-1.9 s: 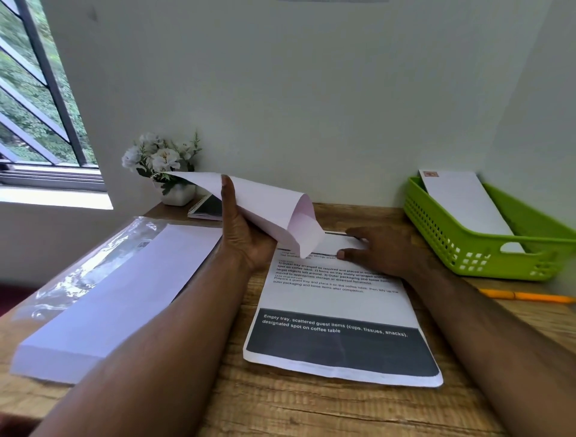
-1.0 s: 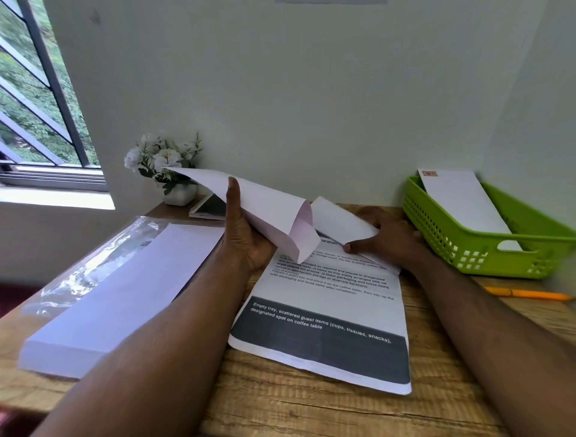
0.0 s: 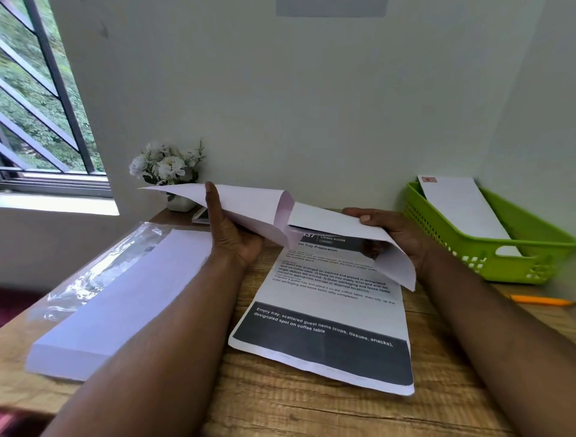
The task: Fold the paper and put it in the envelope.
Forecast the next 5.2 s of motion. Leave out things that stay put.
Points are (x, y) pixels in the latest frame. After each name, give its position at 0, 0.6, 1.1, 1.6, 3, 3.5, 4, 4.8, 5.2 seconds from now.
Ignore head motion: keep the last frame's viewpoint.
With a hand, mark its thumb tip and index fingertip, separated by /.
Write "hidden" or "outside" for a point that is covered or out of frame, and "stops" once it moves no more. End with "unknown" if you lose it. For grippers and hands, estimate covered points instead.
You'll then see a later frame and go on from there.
white envelope: (239, 202) (248, 205) (253, 207) (300, 199) (320, 246) (323, 237) (316, 251) (328, 248) (328, 243)
folded white paper: (351, 227) (316, 247) (309, 231) hidden hidden hidden hidden hidden hidden
left hand: (217, 183)/(246, 185) (232, 183)/(260, 183) (243, 182)/(270, 191) (294, 196)/(301, 200) (308, 281)/(306, 277) (335, 291)/(332, 289) (295, 284)/(292, 279) (325, 280)/(322, 275) (323, 279)/(326, 275)
right hand: (359, 223)/(341, 217) (320, 215)/(315, 209) (319, 244)/(326, 211) (323, 244)/(318, 220) (335, 287)/(352, 278) (347, 290)/(362, 277) (348, 291)/(366, 279) (349, 296)/(353, 279) (346, 290)/(337, 277)

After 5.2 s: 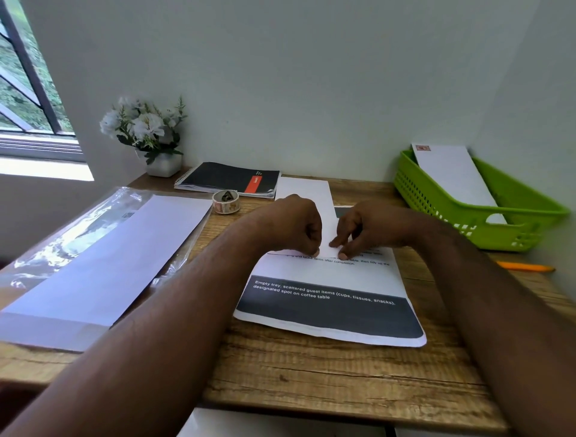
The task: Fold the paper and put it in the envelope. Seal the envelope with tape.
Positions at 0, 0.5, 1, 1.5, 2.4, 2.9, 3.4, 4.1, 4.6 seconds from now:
white envelope: (320, 209) (320, 204) (317, 188) (318, 154) (298, 237) (287, 235) (308, 236) stops
roll of stamp-patterned tape: (226, 202) (226, 202) (226, 202) (226, 202) (245, 187) (253, 180) (317, 192) stops
left hand: (313, 246)/(316, 242) (321, 242)/(323, 237) (313, 204)/(322, 207) (261, 133)/(270, 128) (241, 199)/(233, 190) (262, 187)/(257, 182) (327, 208)/(325, 198) (322, 213)/(323, 203) (321, 206)/(321, 199)
right hand: (336, 257)/(328, 244) (333, 250)/(326, 240) (330, 206)/(330, 205) (372, 161)/(387, 143) (337, 223)/(337, 217) (315, 234)/(308, 217) (327, 198)/(326, 177) (331, 192)/(326, 183) (335, 184)/(331, 175)

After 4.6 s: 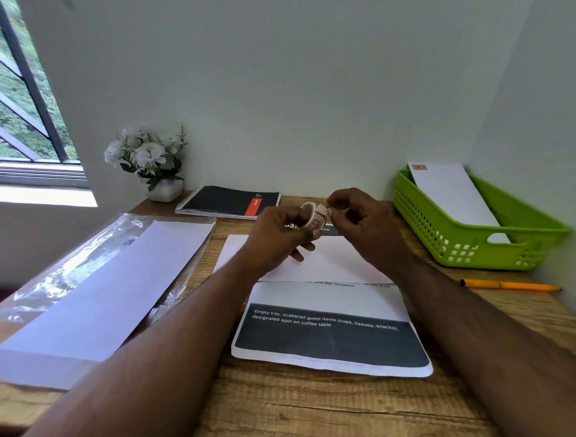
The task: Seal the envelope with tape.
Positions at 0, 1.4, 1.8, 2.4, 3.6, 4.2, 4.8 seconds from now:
white envelope: (310, 263) (310, 263) (310, 263) (323, 254) (280, 260) stops
roll of stamp-patterned tape: (312, 217) (235, 220) stops
small orange stamp: (323, 211) (316, 219) (314, 223) (349, 220) (363, 243) stops
left hand: (319, 230)/(319, 223) (315, 217)/(307, 202) (311, 218)/(301, 187) (325, 253)/(329, 221) (349, 259)/(355, 233) (346, 257)/(360, 236) (347, 258)/(359, 243)
right hand: (332, 208)/(328, 199) (327, 219)/(328, 222) (320, 214)/(327, 212) (355, 221)/(349, 213) (360, 248)/(356, 234) (361, 249)/(355, 237) (357, 245)/(353, 239)

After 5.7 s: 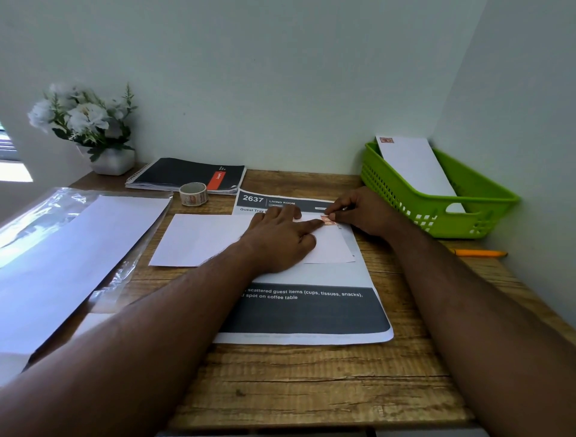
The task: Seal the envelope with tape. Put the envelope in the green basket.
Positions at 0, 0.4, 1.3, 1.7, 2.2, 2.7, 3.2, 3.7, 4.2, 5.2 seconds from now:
white envelope: (237, 234) (235, 234) (235, 235) (234, 235) (234, 235) (236, 235) (262, 247) (251, 213) (369, 22) (418, 165)
small orange stamp: (328, 220) (328, 220) (328, 220) (327, 220) (325, 220) (326, 219) (325, 217) (328, 171) outside (404, 137)
left hand: (313, 231)/(322, 214) (314, 230)/(316, 212) (312, 231)/(318, 215) (312, 231)/(316, 213) (312, 232)/(308, 211) (313, 233)/(306, 213) (293, 234)/(276, 210) (275, 179)/(271, 164) outside (422, 154)/(428, 157)
right hand: (328, 214)/(323, 211) (326, 220)/(323, 212) (330, 200)/(337, 191) (325, 218)/(331, 185) (316, 212)/(327, 182) (324, 222)/(332, 185) (327, 223)/(322, 209) (332, 175)/(331, 181) (406, 115)/(406, 98) (465, 178)/(461, 173)

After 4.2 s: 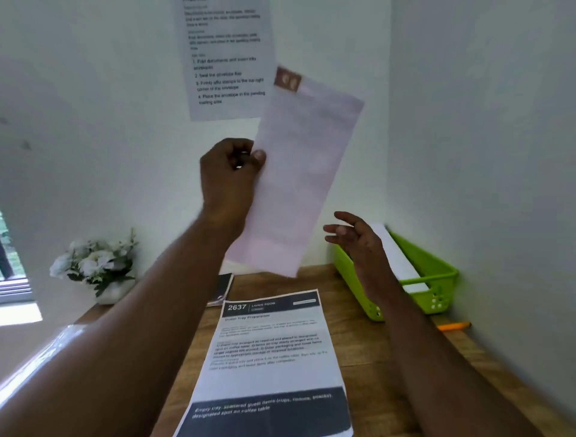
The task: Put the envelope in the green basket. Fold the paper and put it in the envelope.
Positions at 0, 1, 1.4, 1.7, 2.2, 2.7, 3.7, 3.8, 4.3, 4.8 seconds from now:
white envelope: (292, 176) (377, 249) stops
printed sheet with dark bands: (273, 356) (273, 356) (273, 356) (273, 356) (260, 380) (264, 389) (271, 365) stops
small orange stamp: (288, 79) (353, 232) (349, 233) (346, 233) (341, 234) stops
left hand: (262, 156)/(257, 150) (373, 243)/(378, 245) (368, 228)/(339, 219) (326, 253)/(319, 233) (257, 326)/(251, 311) (250, 312)/(249, 289) (265, 322)/(266, 315) (267, 320)/(267, 311) (266, 326)/(266, 320) (266, 322)/(269, 311)
right hand: (335, 228)/(334, 215) (409, 260)/(407, 255) (414, 248)/(412, 251) (352, 248)/(351, 253) (283, 320)/(280, 311) (284, 327)/(276, 281) (279, 321)/(277, 307) (278, 320)/(273, 306) (274, 320)/(274, 312) (303, 309)/(303, 306)

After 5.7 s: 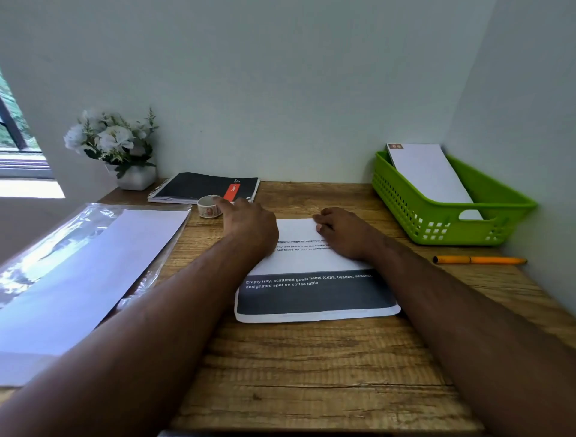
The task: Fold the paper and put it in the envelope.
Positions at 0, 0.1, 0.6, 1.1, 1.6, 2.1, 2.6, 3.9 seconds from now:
printed sheet with dark bands: (311, 265) (308, 265) (305, 272) (317, 252) (313, 246) (310, 250) (288, 247) (298, 254)
left hand: (263, 228)/(257, 217) (257, 224)/(250, 217) (294, 228)/(285, 220) (291, 207)/(298, 187) (294, 224)/(298, 227) (296, 227)/(301, 215) (284, 226)/(299, 216) (300, 222)/(303, 221)
right hand: (320, 224)/(320, 227) (320, 225)/(321, 229) (315, 238)/(318, 220) (319, 215)/(328, 203) (326, 233)/(320, 225) (311, 223)/(303, 221) (315, 226)/(307, 223) (307, 230)/(313, 237)

